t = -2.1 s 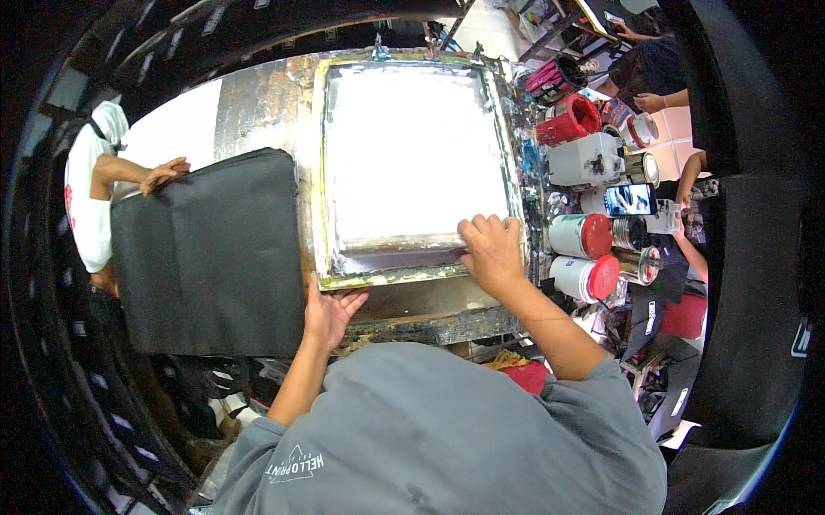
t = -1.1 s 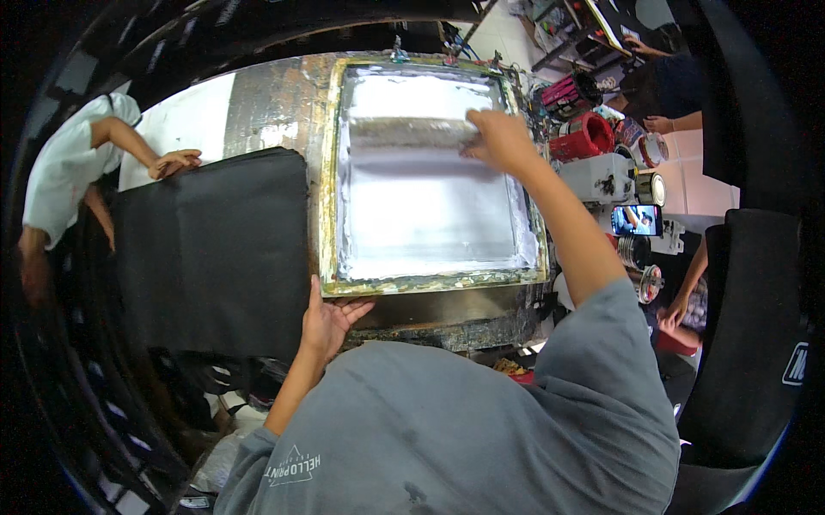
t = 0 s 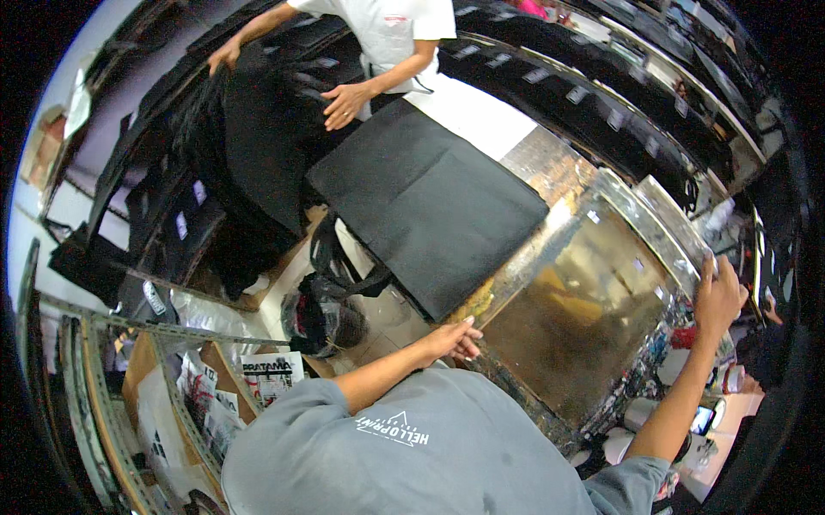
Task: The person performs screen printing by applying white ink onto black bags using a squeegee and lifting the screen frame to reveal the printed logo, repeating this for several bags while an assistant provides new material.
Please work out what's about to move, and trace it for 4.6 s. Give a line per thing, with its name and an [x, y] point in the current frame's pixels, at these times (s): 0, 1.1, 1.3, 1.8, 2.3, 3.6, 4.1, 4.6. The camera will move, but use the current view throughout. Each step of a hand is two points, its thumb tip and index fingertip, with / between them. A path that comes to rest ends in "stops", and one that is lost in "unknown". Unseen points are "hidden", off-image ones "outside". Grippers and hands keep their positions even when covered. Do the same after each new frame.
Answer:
black tote bag: hidden hidden hidden [421, 208] [421, 208] [425, 201] [406, 188] [418, 185]
stack of black tote bags: [425, 206] [425, 206] [425, 206] [425, 206] [425, 206] [430, 208] [411, 195] [428, 192]
left hand: [470, 319]/[480, 336] [330, 263]/[334, 264] [339, 271]/[343, 269] [338, 303]/[383, 305] [423, 234]/[404, 218] [425, 276]/[407, 294] [398, 253]/[375, 270] [476, 246]/[466, 233]

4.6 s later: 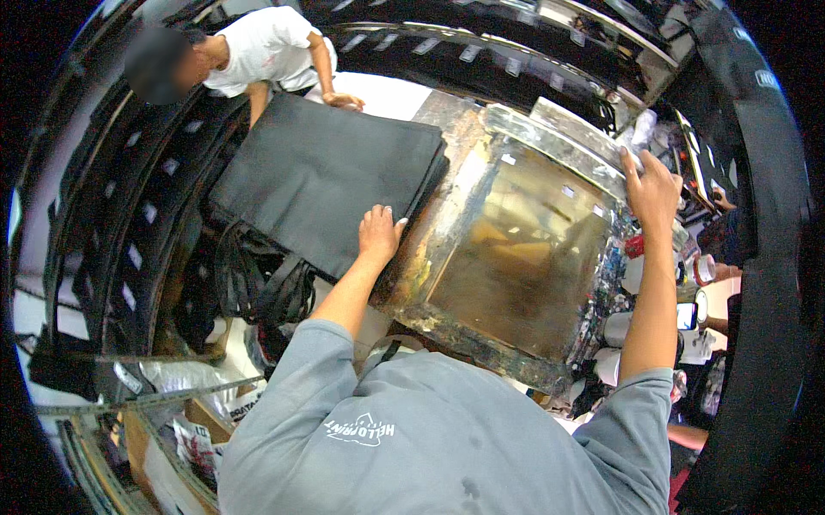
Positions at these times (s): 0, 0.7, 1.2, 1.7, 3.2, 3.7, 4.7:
wooden screen printing frame: [561, 151] [562, 143] [585, 157] [590, 165] [544, 215] [531, 225] [534, 224]
ink-stained squeegee: [586, 135] [590, 127] [597, 135] [599, 138] [547, 224] [545, 222] [522, 247]
black tote bag: [329, 180] [332, 185] [382, 207] [510, 264] [514, 258] stops
left hand: [400, 222]/[387, 212] [388, 223]/[385, 217] [459, 225]/[453, 219] [527, 314]/[535, 270] [434, 233]/[455, 253] [446, 250]/[454, 286] [504, 248]/[490, 231]
right hand: [622, 154]/[640, 165] [624, 145]/[643, 155] [616, 140]/[634, 155] [614, 146]/[634, 159] [563, 252]/[579, 234] [563, 244]/[570, 229] [547, 263]/[548, 257]

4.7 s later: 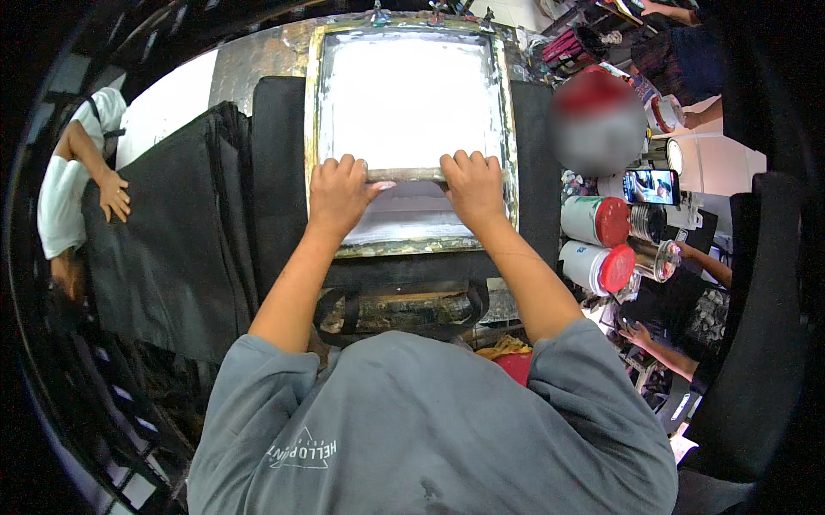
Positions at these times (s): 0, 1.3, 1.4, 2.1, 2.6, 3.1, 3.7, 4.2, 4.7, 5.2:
wooden screen printing frame: [410, 135] [410, 122] [411, 108] [424, 82] [442, 81] [465, 62] [461, 49] [448, 34] [454, 22] [472, 31]
ink-stained squeegee: [407, 175] [412, 203] [412, 160] [435, 48] [456, 58] [487, 29] [475, 12] [463, 2] outside outside
black tote bag: [407, 187] [407, 187] [407, 187] [407, 187] [407, 187] [407, 187] [396, 171] [395, 183] [478, 276] [551, 420]
left hand: [385, 188]/[356, 178] [328, 249]/[272, 206] [310, 213]/[249, 172] [287, 232]/[255, 226] [485, 224]/[435, 26] [454, 114]/outside [450, 91]/outside [453, 84]/outside [461, 69]/outside [456, 47]/outside
right hand: [452, 177]/[449, 170] [441, 231]/[481, 191] [449, 184]/[500, 151] [450, 65]/[508, 40] [452, 59]/[508, 42] [501, 219]/[532, 182] [522, 170]/[547, 173] [524, 187]/[533, 176] [544, 376]/[553, 358] [591, 500]/[599, 486]

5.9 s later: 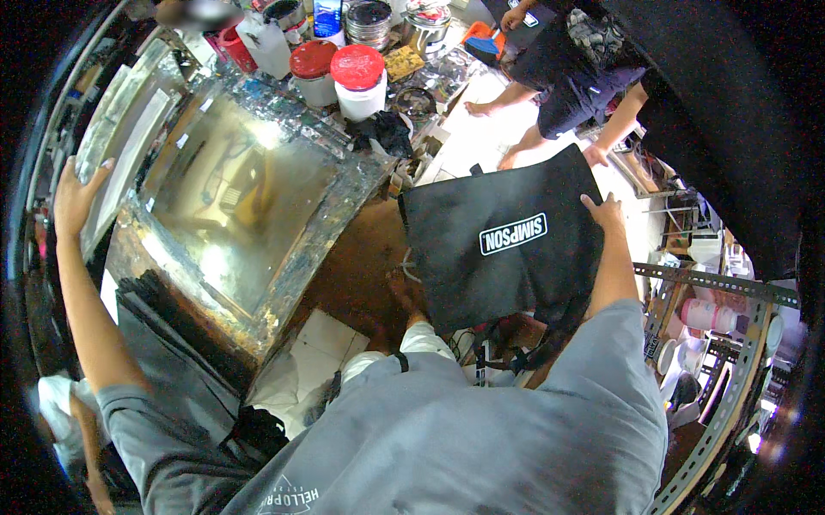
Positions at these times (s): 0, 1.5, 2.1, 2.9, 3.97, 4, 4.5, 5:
wooden screen printing frame: [133, 148] [126, 164] [130, 163] [137, 155] [128, 176] [128, 175] [124, 167] [127, 161]
ink-stained squeegee: [110, 129] [89, 174] [109, 147] [117, 147] [101, 188] [101, 188] [93, 171] [98, 162]
stack of black tote bags: [178, 354] [178, 354] [173, 422] [182, 393] [189, 402] [189, 404] [181, 411] [181, 411]
left hand: [102, 170]/[69, 163] [193, 353]/[159, 383] [222, 345]/[177, 364] [240, 289]/[219, 307] [218, 317]/[205, 334] [219, 316]/[204, 332] [171, 371]/[171, 393] [179, 379]/[178, 383]
right hand: [580, 195]/[606, 192] [83, 149]/[100, 131] [105, 134]/[121, 104] [116, 133]/[129, 105] [95, 156]/[112, 130] [97, 154]/[112, 129] [87, 158]/[101, 127] [87, 171]/[105, 137]

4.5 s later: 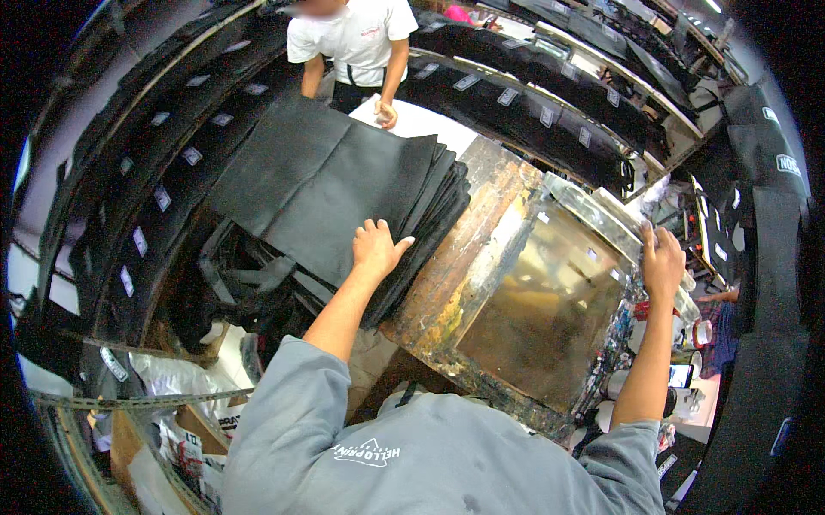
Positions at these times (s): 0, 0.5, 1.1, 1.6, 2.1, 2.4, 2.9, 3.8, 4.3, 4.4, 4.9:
wooden screen printing frame: [608, 232] [617, 244] [634, 227] [648, 225] [642, 216] [634, 224] [569, 280] [563, 286] stops
ink-stained squeegee: [629, 221] [638, 238] [652, 215] [662, 213] [661, 201] [654, 211] [576, 292] [583, 243] [568, 260] [565, 271] [537, 324]
black tote bag: [322, 187] [318, 183] [466, 269] [526, 319] [539, 307] stops
left hand: [409, 238]/[378, 223] [389, 233]/[382, 227] [553, 327]/[555, 304] [544, 356]/[553, 313] [560, 341]/[570, 300] [574, 301]/[572, 261] [465, 275]/[488, 301] [570, 246]/[568, 220] [555, 255]/[546, 240] [552, 267]/[541, 251] [522, 320]/[518, 298]
right hand: [648, 229]/[658, 236] [640, 231]/[650, 243] [652, 203]/[659, 214] [664, 186]/[665, 226] [666, 182]/[668, 216] [653, 199]/[661, 219] [571, 311]/[585, 290] [579, 251]/[588, 235] [583, 282]/[588, 273] [580, 292]/[584, 283] [556, 341]/[562, 330]

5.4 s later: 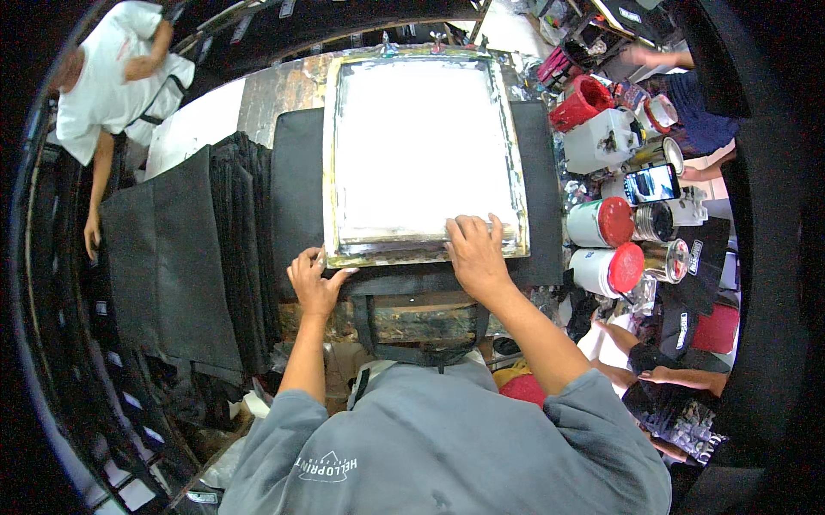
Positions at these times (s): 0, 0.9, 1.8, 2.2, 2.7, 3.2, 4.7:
wooden screen printing frame: [420, 154] [405, 75] [413, 46] [407, 30] [423, 36] [421, 50] [396, 63]
ink-stained squeegee: [419, 236] [413, 27] [403, 9] outside outside [424, 7] hidden
black tote bag: [415, 200] [409, 201] [135, 247] [135, 247] hidden hidden hidden
black tote bag: [170, 260] [170, 260] [170, 260] [170, 279] [236, 247] [354, 218] [415, 207]
left hand: [347, 270]/[325, 250] [324, 255]/[316, 244] [215, 352]/[216, 342] [237, 257]/[220, 254] [335, 222]/[325, 225] [439, 265]/[423, 214] [435, 290]/[423, 251]
right hand: [448, 247]/[448, 223] [438, 23]/[492, 13] [458, 7]/outside outside outside outside [439, 10]/[490, 7]

